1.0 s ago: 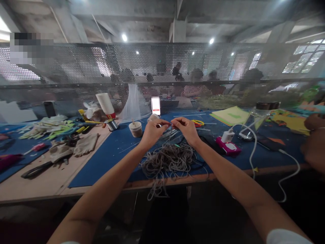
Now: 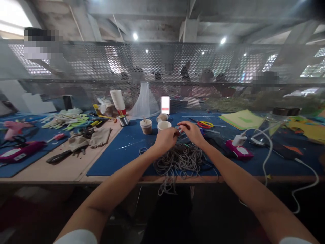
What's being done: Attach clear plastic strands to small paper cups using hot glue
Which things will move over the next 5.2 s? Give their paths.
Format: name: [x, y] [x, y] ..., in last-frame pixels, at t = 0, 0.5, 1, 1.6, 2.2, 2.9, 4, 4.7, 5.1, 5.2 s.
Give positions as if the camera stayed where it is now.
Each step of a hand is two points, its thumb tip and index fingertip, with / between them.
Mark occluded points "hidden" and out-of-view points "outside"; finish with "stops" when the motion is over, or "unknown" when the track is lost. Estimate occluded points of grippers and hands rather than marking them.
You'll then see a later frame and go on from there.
brown paper cup with white rim: [146, 126] [146, 126] [142, 120] [155, 113] [162, 112] [160, 117] [157, 121] [154, 123] [147, 126] [147, 127]
right hand: [181, 126]/[178, 125] [152, 119]/[152, 119] [144, 110]/[144, 114] [165, 109]/[162, 109] [169, 118]/[167, 116] [171, 116]/[170, 114] [170, 116]/[168, 116] [166, 115]/[164, 115] [147, 116]/[146, 118] [148, 117]/[146, 119]

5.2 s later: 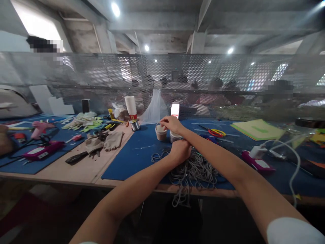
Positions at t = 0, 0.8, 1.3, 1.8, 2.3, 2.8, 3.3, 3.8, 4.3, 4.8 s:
clear plastic strand: hidden [191, 133] [192, 132] [194, 131] [197, 128] [199, 127] [201, 127] stops
left hand: [190, 145]/[189, 145] [189, 137]/[191, 137] [189, 133]/[191, 132] [190, 133]/[193, 132] [194, 130]/[195, 129] [200, 130]/[199, 127] [202, 131]/[200, 128] [201, 130]/[200, 125] [201, 130]/[200, 126] [205, 131]/[203, 125]
right hand: [161, 123]/[159, 124] [194, 128]/[191, 128] [194, 134]/[193, 134] [197, 131]/[195, 132] [200, 128]/[197, 128] [203, 127]/[200, 127] [206, 126]/[200, 126] [204, 128]/[199, 123] [205, 126]/[201, 124] [207, 126]/[203, 127]

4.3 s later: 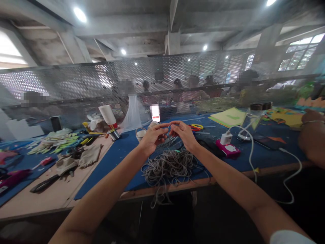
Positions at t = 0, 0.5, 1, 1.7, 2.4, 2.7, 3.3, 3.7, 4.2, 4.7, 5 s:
blue hot glue gun: hidden hidden hidden hidden [188, 134] [190, 134] [182, 119] [180, 120] [181, 121] [180, 124] [179, 126]
clear plastic strand: [170, 127] [171, 127] [171, 126] [172, 127] [164, 132] [163, 133] [160, 130] stops
left hand: [169, 129]/[170, 125] [172, 130]/[172, 124] [171, 129]/[172, 125] [174, 130]/[171, 129] [164, 136]/[162, 135] [163, 139]/[162, 136] [160, 135]/[160, 133] [158, 134]/[157, 132] stops
right hand: [172, 126]/[170, 124] [173, 125]/[172, 126] [173, 125]/[173, 129] [174, 124]/[174, 125] [190, 133]/[194, 135] [189, 136]/[195, 138] [185, 121]/[186, 125] [181, 126]/[182, 126] [177, 126]/[178, 127] [174, 130]/[177, 134] [173, 132]/[177, 134]

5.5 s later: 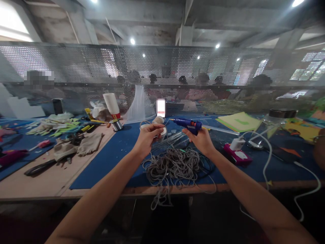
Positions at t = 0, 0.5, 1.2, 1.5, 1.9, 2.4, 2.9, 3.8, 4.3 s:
blue hot glue gun: [189, 125] [189, 125] [189, 125] [189, 125] [189, 126] [188, 127] [189, 124] [193, 133] hidden
right hand: [183, 129]/[188, 135] [183, 130]/[188, 135] [183, 130]/[188, 135] [183, 130]/[187, 135] [182, 131]/[187, 136] [181, 132]/[184, 134] [183, 130]/[185, 134] [192, 134]/[199, 140] [168, 135]/[167, 132]

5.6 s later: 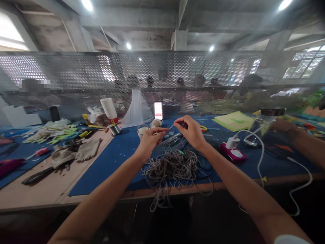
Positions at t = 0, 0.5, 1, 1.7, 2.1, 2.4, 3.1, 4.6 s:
right hand: [175, 124]/[175, 124] [176, 126]/[175, 127] [176, 125]/[175, 126] [174, 126]/[173, 127] [175, 128]/[174, 129] [174, 130]/[173, 131] [175, 129]/[174, 129] [175, 132]/[173, 132]

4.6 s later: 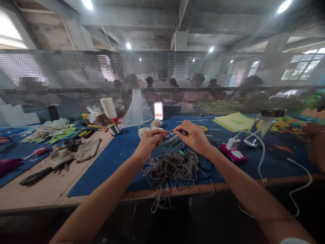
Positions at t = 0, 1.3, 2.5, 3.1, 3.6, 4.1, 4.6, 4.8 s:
right hand: [176, 132]/[174, 132] [173, 129]/[176, 130] [173, 130]/[173, 131] [170, 135]/[168, 135] [173, 129]/[174, 131] [170, 136]/[169, 136] [173, 131]/[173, 132] [173, 130]/[174, 133]

